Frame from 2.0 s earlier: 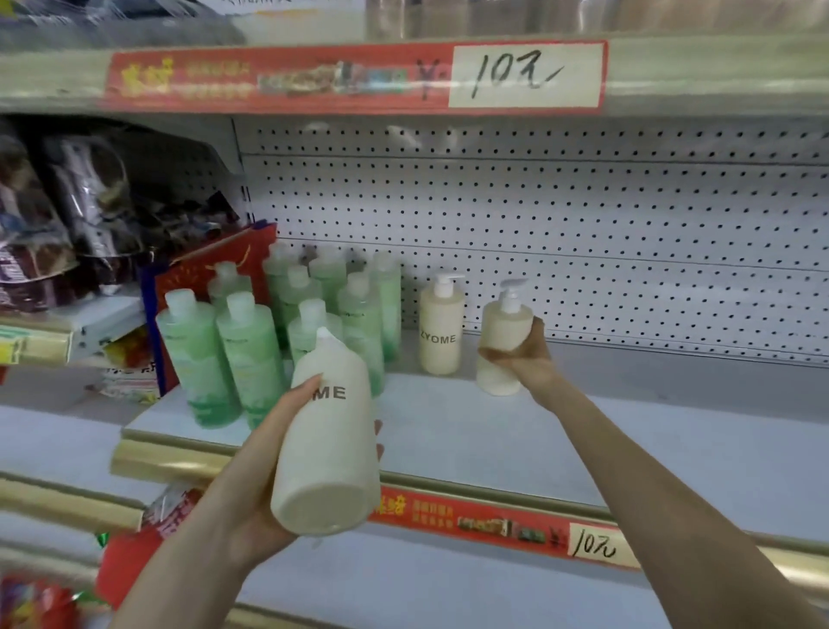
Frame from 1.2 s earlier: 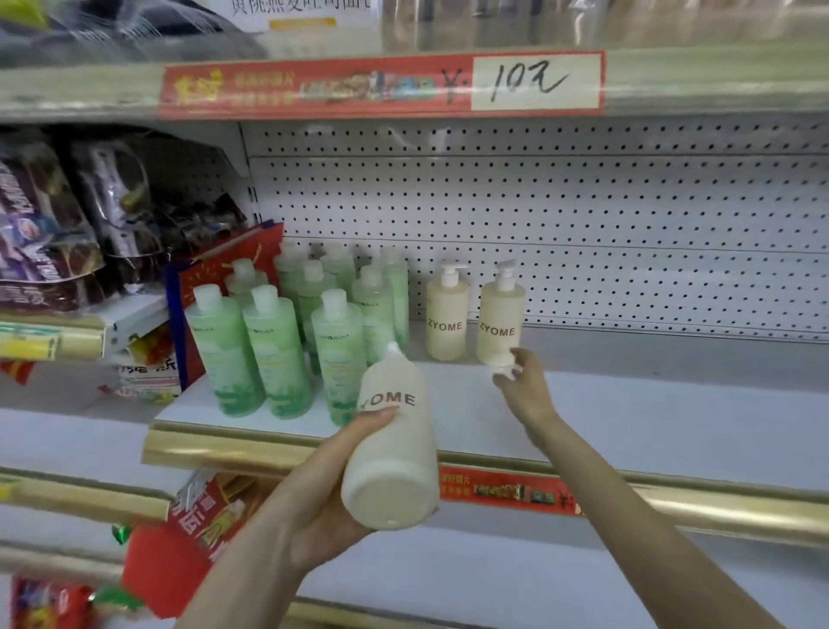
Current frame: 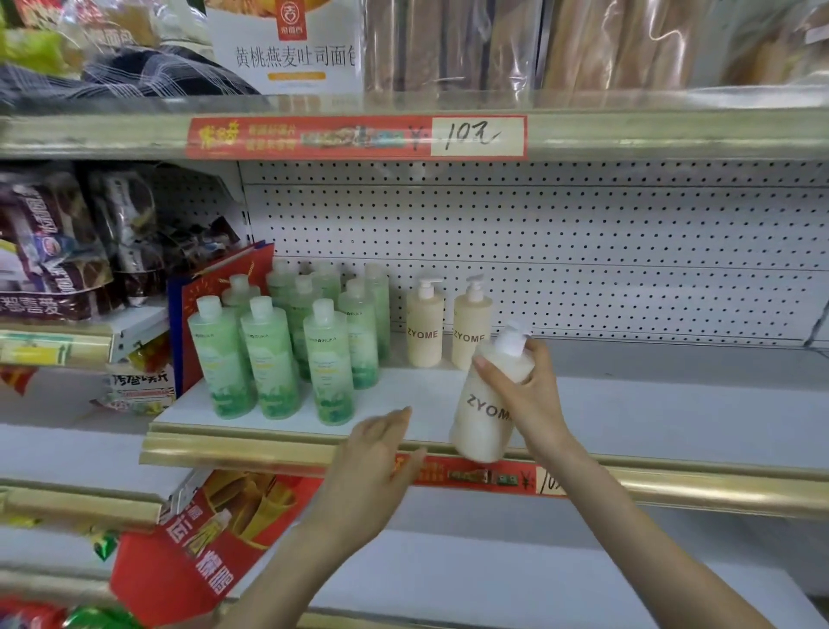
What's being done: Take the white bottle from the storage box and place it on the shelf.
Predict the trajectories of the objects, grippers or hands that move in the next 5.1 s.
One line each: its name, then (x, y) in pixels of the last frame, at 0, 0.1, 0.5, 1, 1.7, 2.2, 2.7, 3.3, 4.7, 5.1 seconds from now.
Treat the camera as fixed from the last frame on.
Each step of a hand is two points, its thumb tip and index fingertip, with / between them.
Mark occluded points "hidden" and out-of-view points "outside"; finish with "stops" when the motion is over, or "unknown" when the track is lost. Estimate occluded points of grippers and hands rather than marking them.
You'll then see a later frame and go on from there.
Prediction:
cream ZYOME pump bottle: (490, 399) (505, 382) (528, 368) (528, 343) (519, 332) (512, 334) (512, 334) hidden hidden hidden
left hand: (433, 442)/(413, 403) (397, 433)/(375, 424) (355, 421)/(326, 405) (359, 427)/(331, 410) (337, 441)/(313, 421) (248, 432)/(234, 399) (162, 523)/(162, 477) outside/(188, 628) outside outside
right hand: (478, 358)/(509, 337) (482, 353)/(513, 322) (499, 365)/(541, 327) (504, 364)/(552, 315) (510, 363)/(536, 344) (470, 404)/(500, 367) (406, 586)/(472, 518) outside outside outside

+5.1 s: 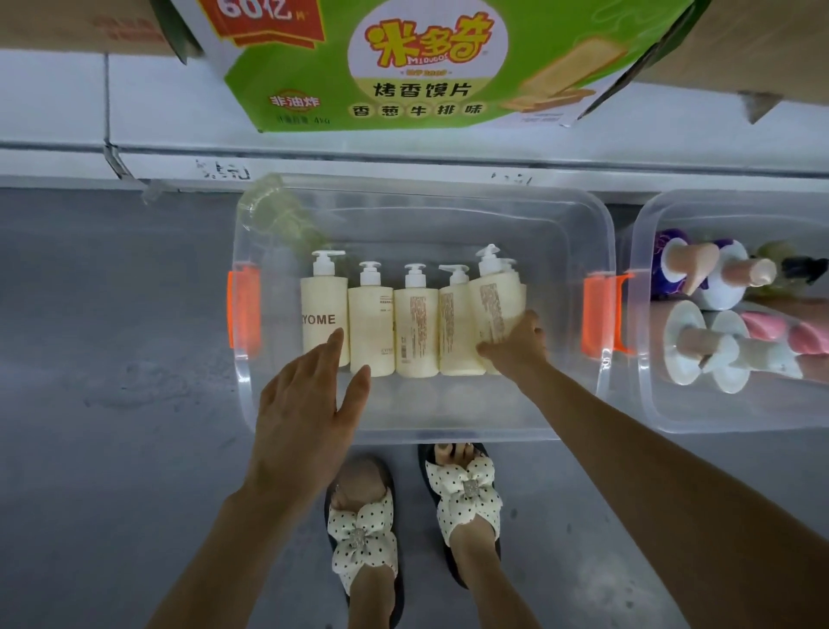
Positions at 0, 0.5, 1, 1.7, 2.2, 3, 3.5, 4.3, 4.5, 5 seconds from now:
cream ZYOME pump bottle: (499, 311) (459, 325) (355, 362) (323, 368) (332, 379) (368, 389) (328, 389) hidden hidden hidden
cream ZYOME pump bottle: (505, 314) (505, 314) (505, 314) (501, 319) (502, 321) (508, 330) (506, 297) hidden hidden hidden
left hand: (371, 363)/(337, 324) (407, 337)/(381, 314) (322, 325)/(376, 307) (310, 324)/(361, 320) (318, 337)/(364, 330) (367, 354)/(406, 348) (313, 354)/(381, 343) unknown
right hand: (479, 347)/(517, 317) (450, 335)/(451, 345) (386, 369)/(327, 375) (497, 292)/(513, 265) (482, 280)/(502, 268) (492, 324)/(523, 263) (521, 246)/(581, 185) unknown

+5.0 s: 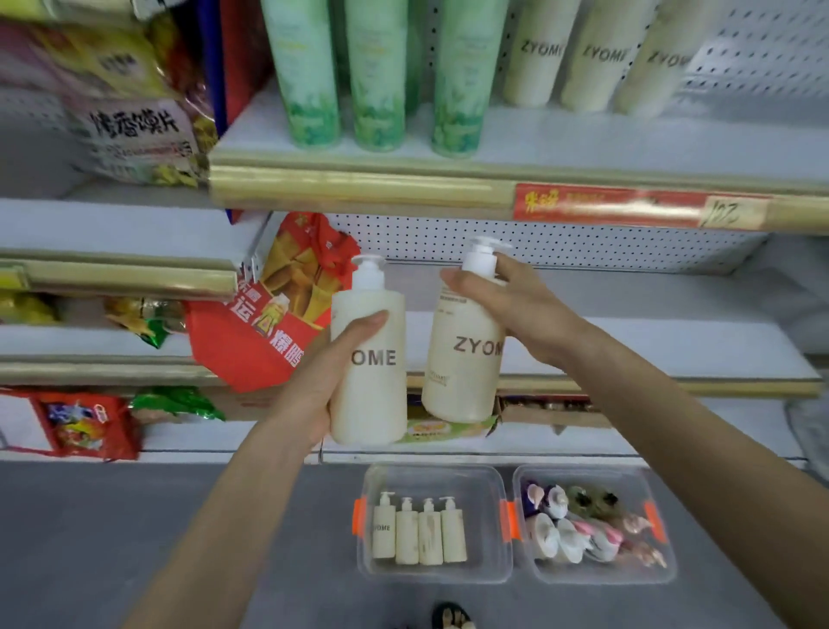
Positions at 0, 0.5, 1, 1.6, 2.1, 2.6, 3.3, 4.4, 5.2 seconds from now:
cream ZYOME pump bottle: (368, 363) (372, 166) outside outside outside outside outside (653, 64) (635, 63)
cream ZYOME pump bottle: (465, 344) (554, 230) (667, 126) (585, 56) (544, 59) stops
left hand: (387, 317)/(388, 325) (442, 74)/(411, 71) outside outside outside outside outside (475, 127)/(403, 25) (452, 113)/(384, 60)
right hand: (441, 270)/(453, 278) (534, 86)/(553, 104) outside outside outside (579, 60)/(599, 2) (766, 27)/outside (631, 90)/(663, 45) (649, 118)/(659, 82)

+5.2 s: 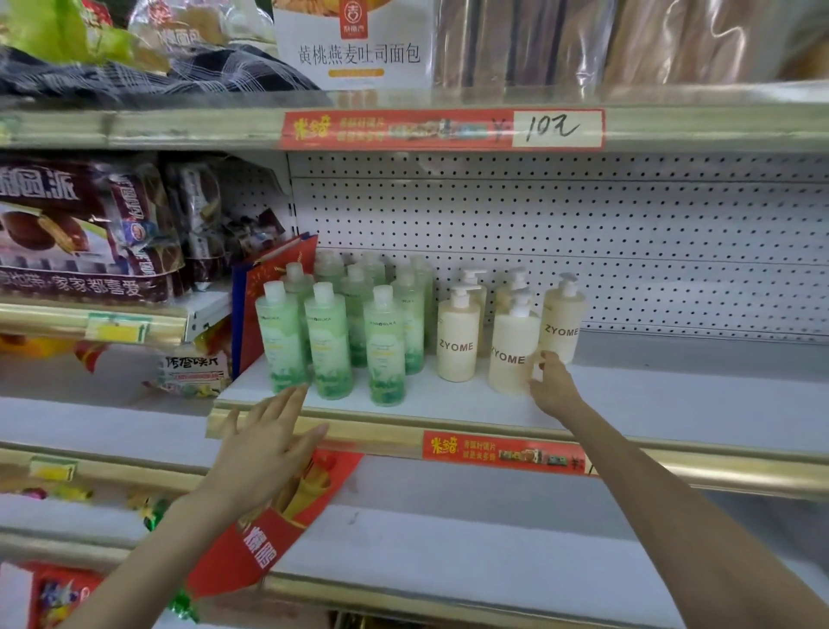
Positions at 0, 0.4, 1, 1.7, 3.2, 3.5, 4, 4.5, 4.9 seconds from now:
left hand: (326, 419)/(305, 376) (288, 424)/(284, 375) (242, 542)/(237, 493) outside outside outside outside outside outside
right hand: (531, 383)/(540, 355) (501, 408)/(524, 363) (483, 615)/(533, 550) outside outside outside outside outside outside

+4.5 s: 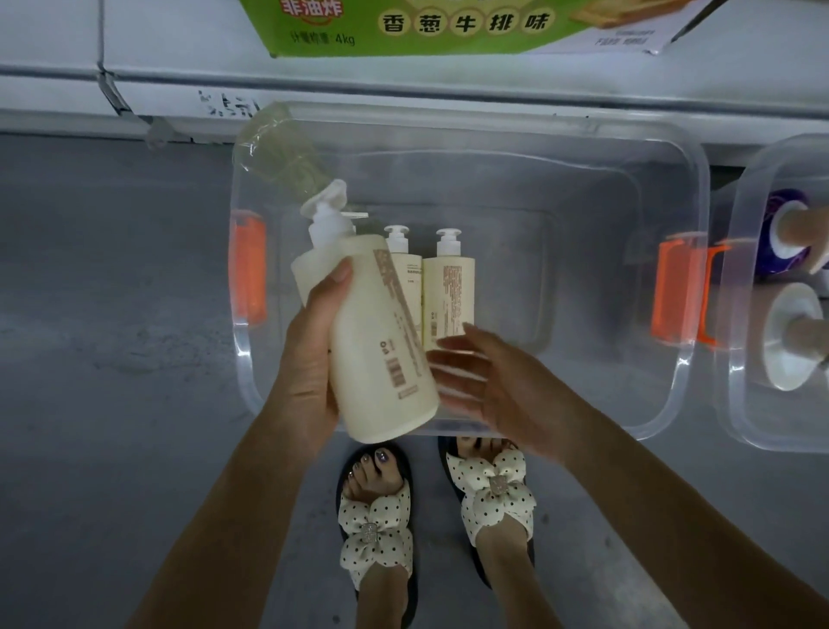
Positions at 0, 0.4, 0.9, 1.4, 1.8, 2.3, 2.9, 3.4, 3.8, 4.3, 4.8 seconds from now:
cream ZYOME pump bottle: (367, 335) (356, 346) (351, 325) (346, 305) (167, 320) hidden hidden hidden hidden hidden hidden
cream ZYOME pump bottle: (448, 296) (447, 304) (451, 304) (471, 274) (568, 160) hidden hidden hidden hidden hidden hidden
left hand: (373, 271)/(385, 268) (330, 287)/(376, 284) unknown
right hand: (458, 331)/(431, 349) (432, 284)/(466, 273) (421, 277)/(466, 279) (474, 229)/(445, 260) outside/(441, 131) unknown

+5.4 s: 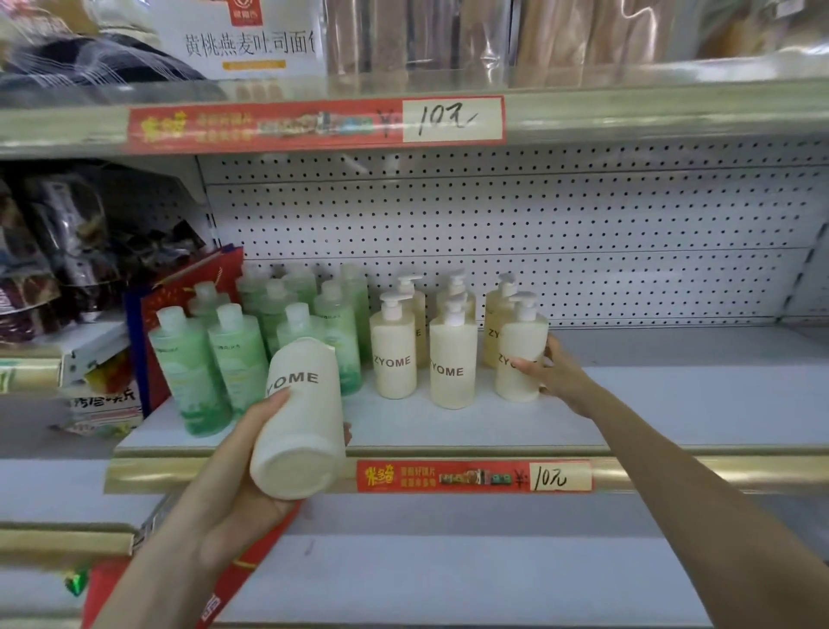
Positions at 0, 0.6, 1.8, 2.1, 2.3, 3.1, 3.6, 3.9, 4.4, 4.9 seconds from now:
cream ZYOME pump bottle: (299, 418) (330, 423) (367, 430) (393, 377) (387, 380) (383, 374) (398, 377) stops
left hand: (306, 389)/(325, 398) (322, 461)/(321, 402) (238, 510)/(247, 448) (169, 512)/(157, 456) (142, 523)/(138, 466) (143, 523)/(132, 468) (68, 547)/(63, 480) (33, 588)/(60, 493) outside/(85, 567) outside
right hand: (509, 360)/(526, 333) (474, 380)/(505, 373) (311, 402)/(352, 376) (339, 361)/(390, 334) (340, 361)/(391, 337) (334, 424)/(388, 373) (371, 429)/(399, 386) (340, 497)/(387, 434) outside/(453, 585) outside

